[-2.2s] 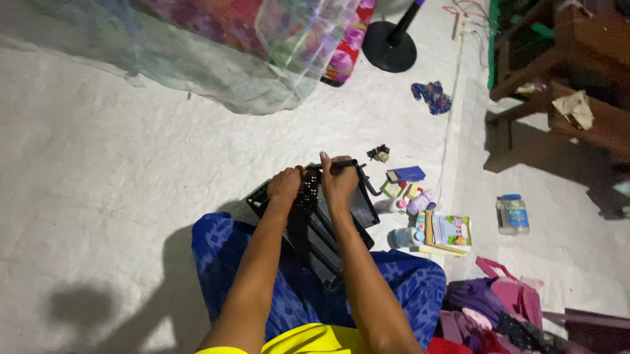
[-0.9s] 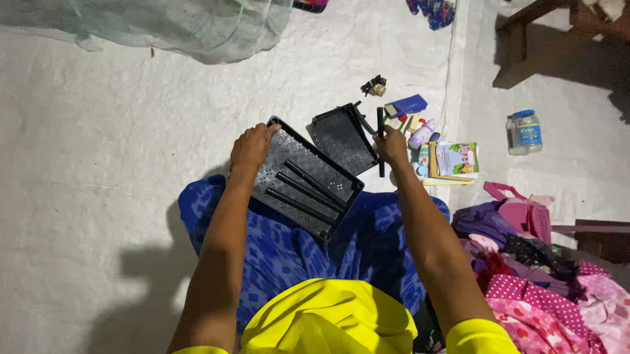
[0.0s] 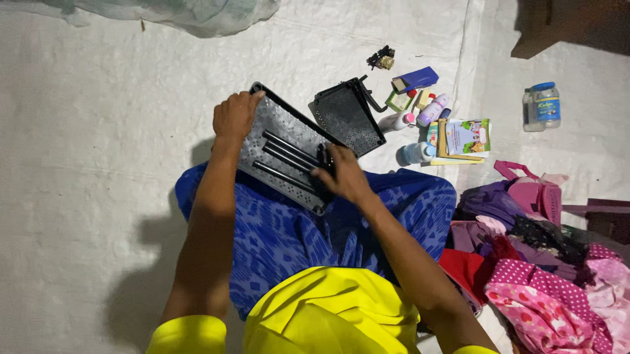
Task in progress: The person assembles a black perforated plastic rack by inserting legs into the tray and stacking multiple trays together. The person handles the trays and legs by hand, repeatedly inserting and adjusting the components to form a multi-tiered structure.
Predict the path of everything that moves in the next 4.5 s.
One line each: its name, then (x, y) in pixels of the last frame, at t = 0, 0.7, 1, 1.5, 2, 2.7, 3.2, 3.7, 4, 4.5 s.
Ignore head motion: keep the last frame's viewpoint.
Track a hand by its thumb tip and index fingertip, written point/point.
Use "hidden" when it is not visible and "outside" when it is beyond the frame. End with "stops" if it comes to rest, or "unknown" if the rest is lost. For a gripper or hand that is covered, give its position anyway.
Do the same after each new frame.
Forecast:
black perforated plastic tray: (281, 152) (275, 121) (273, 124) (269, 137) (295, 142) (303, 143) (292, 56) outside outside outside
black tiered plastic rack: hidden hidden hidden (294, 103) hidden hidden (356, 113) hidden hidden hidden
orange plastic stool: hidden hidden hidden hidden (361, 288) (356, 306) (340, 246) (321, 155) (312, 158) (299, 172)
bunch of black plastic legs: (289, 160) (274, 129) (373, 97) (345, 127) (364, 135) (364, 135) (364, 135) (364, 135) (364, 135) hidden
left hand: (264, 93)/(247, 107) (229, 120)/(234, 133) (252, 136)/(242, 127) (232, 137)/(230, 162) (257, 158)/(238, 163) (283, 152)/(286, 153) (259, 100)/(248, 98) (285, 38)/(289, 24) (270, 48)/(262, 56) (303, 68)/(296, 27)
right hand: (317, 171)/(328, 141) (300, 159)/(304, 140) (364, 122)/(374, 115) (346, 139)/(364, 123) (383, 231)/(390, 235) (380, 342)/(382, 344) (358, 266)/(366, 268) (339, 165)/(342, 164) (321, 159)/(316, 162) (332, 166)/(327, 166)

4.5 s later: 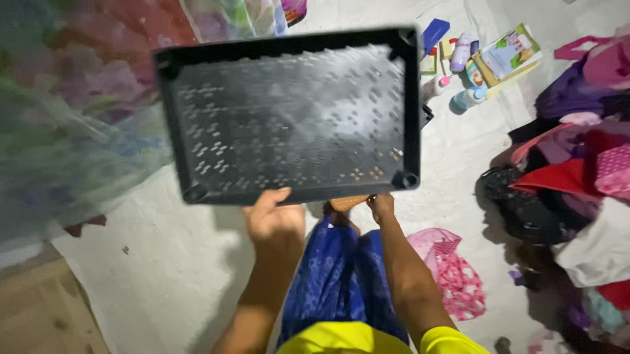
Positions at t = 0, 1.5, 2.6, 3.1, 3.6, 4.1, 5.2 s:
black perforated plastic tray: (290, 118) (287, 150) (275, 190) (321, 148) (316, 128) (308, 132) (250, 175)
black tiered plastic rack: hidden (308, 214) (294, 259) (316, 221) (322, 201) (334, 209) (309, 244)
orange plastic stool: (349, 201) (316, 324) stops
left hand: (283, 192)/(263, 168) (244, 224)/(241, 210) (208, 209)/(217, 214) (263, 188)/(263, 182) (262, 183)/(260, 178) (231, 190)/(228, 178) (273, 235)/(269, 235)
right hand: (373, 182)/(370, 183) (389, 196)/(395, 172) (219, 296)/(230, 262) (245, 230)/(254, 211) (250, 202)/(262, 191) (241, 225)/(252, 220) (346, 230)/(351, 221)

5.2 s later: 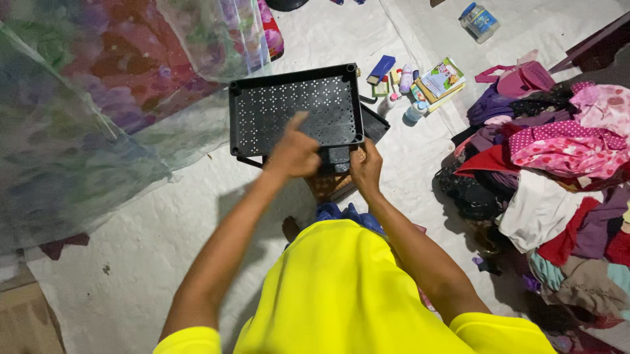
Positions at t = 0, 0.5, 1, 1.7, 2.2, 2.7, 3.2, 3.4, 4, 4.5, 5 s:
black perforated plastic tray: (294, 112) (291, 116) (293, 107) (305, 98) (300, 100) (296, 104) (292, 113) (294, 109) (288, 109) (286, 87) (308, 120)
black tiered plastic rack: (330, 160) (296, 169) (359, 137) (355, 162) (330, 180) (336, 157) (341, 134) (344, 124) (361, 155) (331, 142) (344, 170)
left hand: (307, 155)/(304, 155) (341, 149)/(341, 155) (320, 155)/(313, 161) (316, 168)/(289, 160) (339, 150)/(341, 148) (336, 163)/(337, 164) (331, 169)/(330, 170) (328, 167)/(331, 167) (330, 158)/(333, 149) (303, 150)/(302, 155) (288, 185)/(281, 190)
right hand: (353, 148)/(356, 143) (346, 155)/(347, 140) (333, 164)/(330, 161) (364, 108)/(365, 102) (348, 147)/(355, 141) (338, 165)/(338, 147) (330, 166)/(335, 158) (330, 158)/(333, 151) (337, 137)/(344, 141) (325, 166)/(319, 158) (365, 99)/(375, 81)

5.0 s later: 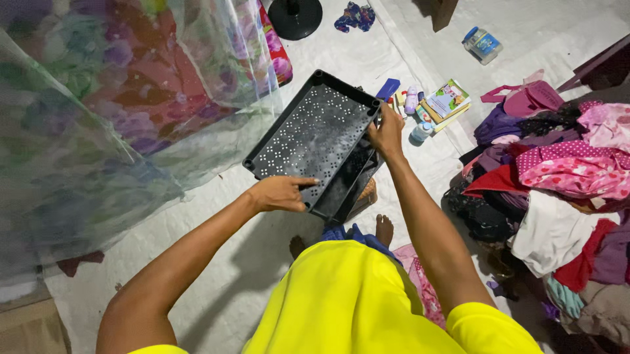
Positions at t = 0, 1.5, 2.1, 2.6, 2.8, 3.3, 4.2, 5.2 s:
black perforated plastic tray: (313, 138) (314, 119) (296, 111) (321, 136) (336, 128) (351, 122) (441, 137) (317, 137)
black tiered plastic rack: (346, 187) (330, 198) (340, 170) (301, 175) (301, 175) (301, 175) (328, 159) (300, 209)
black plastic leg: hidden (373, 155) (388, 171) (387, 172) hidden hidden (372, 185) hidden
black plastic leg: hidden hidden (372, 141) hidden hidden hidden (356, 134) (333, 192)
black plastic leg: hidden (254, 207) (264, 198) (273, 188) (273, 188) (273, 188) (275, 186) (251, 221)
left hand: (293, 200)/(286, 205) (353, 143)/(354, 147) (336, 146)/(336, 155) (357, 184)/(351, 190) (366, 186)/(359, 193) (367, 175)/(363, 182) (337, 206)/(333, 207) (320, 235)/(310, 234)
right hand: (369, 117)/(379, 100) (355, 155)/(369, 164) (374, 163)/(384, 177) (398, 166)/(382, 164) (406, 157)/(391, 146) (407, 150)/(407, 139) (439, 163)/(449, 162) (391, 163)/(404, 163)

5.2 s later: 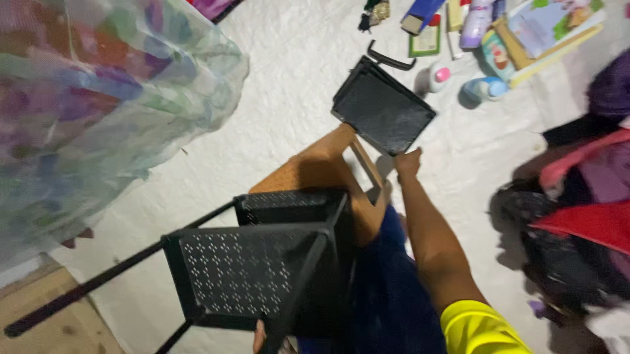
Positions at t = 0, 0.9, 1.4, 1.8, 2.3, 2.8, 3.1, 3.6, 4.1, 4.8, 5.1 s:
black tiered plastic rack: (258, 270) (235, 248) (245, 251) (252, 249) (249, 257) (255, 250) (255, 251) (233, 276) (262, 269) (275, 263) (275, 272)
black plastic leg: hidden outside (343, 303) (343, 312) (326, 352) outside outside outside (319, 215) hidden hidden
black plastic leg: (298, 290) (306, 241) (306, 241) (306, 241) (306, 241) (306, 241) (306, 241) (306, 241) (306, 241) (340, 234) (357, 251)
black plastic leg: (177, 336) outside stops
left hand: (288, 325)/(275, 314) (302, 288)/(288, 281) (314, 281)/(314, 274) (323, 277)/(323, 277) (320, 289)/(322, 284) (322, 283)/(321, 281) (324, 282)/(322, 280) (319, 306)/(309, 292) (288, 251)/(294, 244) (292, 249)/(301, 245) (288, 260)/(298, 259)
right hand: (398, 151)/(418, 147) outside (355, 328)/(364, 308) (361, 330)/(368, 323) outside outside outside outside (291, 234)/(338, 215) (350, 236)/(364, 227) (353, 243)/(382, 252)

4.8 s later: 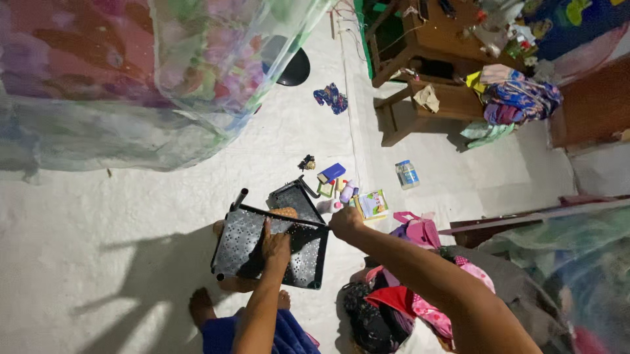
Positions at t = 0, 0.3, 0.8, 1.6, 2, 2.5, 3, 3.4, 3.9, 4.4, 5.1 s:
black tiered plastic rack: (270, 247) (272, 250) (269, 250) (267, 252) (263, 251) (270, 246) (277, 257) (277, 257) (265, 248) (260, 240) (235, 214)
black plastic leg: hidden hidden hidden hidden hidden (353, 228) (246, 288) (259, 260) (251, 254) (271, 231) (227, 198)
black plastic leg: (340, 225) (347, 233) (344, 238) (349, 241) (349, 241) (350, 221) (241, 280) (266, 259) (268, 252) (267, 234) (217, 200)
black plastic leg: (218, 274) (218, 274) (218, 274) (218, 274) (218, 274) (218, 274) (218, 274) (218, 274) (218, 274) (202, 264) (217, 284)
left hand: (283, 243)/(285, 246) (283, 246)/(284, 251) (283, 241)/(281, 243) (278, 248)/(277, 251) (278, 244)/(276, 243) (297, 239)/(292, 240) (271, 280)/(269, 285) (271, 290)/(264, 285) (209, 265)/(195, 256) (223, 257)/(213, 250) (218, 254)/(212, 249)
right hand: (338, 231)/(343, 231) (339, 234)/(350, 241) (346, 240)/(342, 240) (343, 243)/(352, 244) (345, 239)/(351, 237) (353, 246)/(358, 235) (276, 315)/(275, 296) (278, 296)/(279, 284) (249, 283)/(257, 258) (200, 258)/(226, 263) (239, 283)/(241, 283)

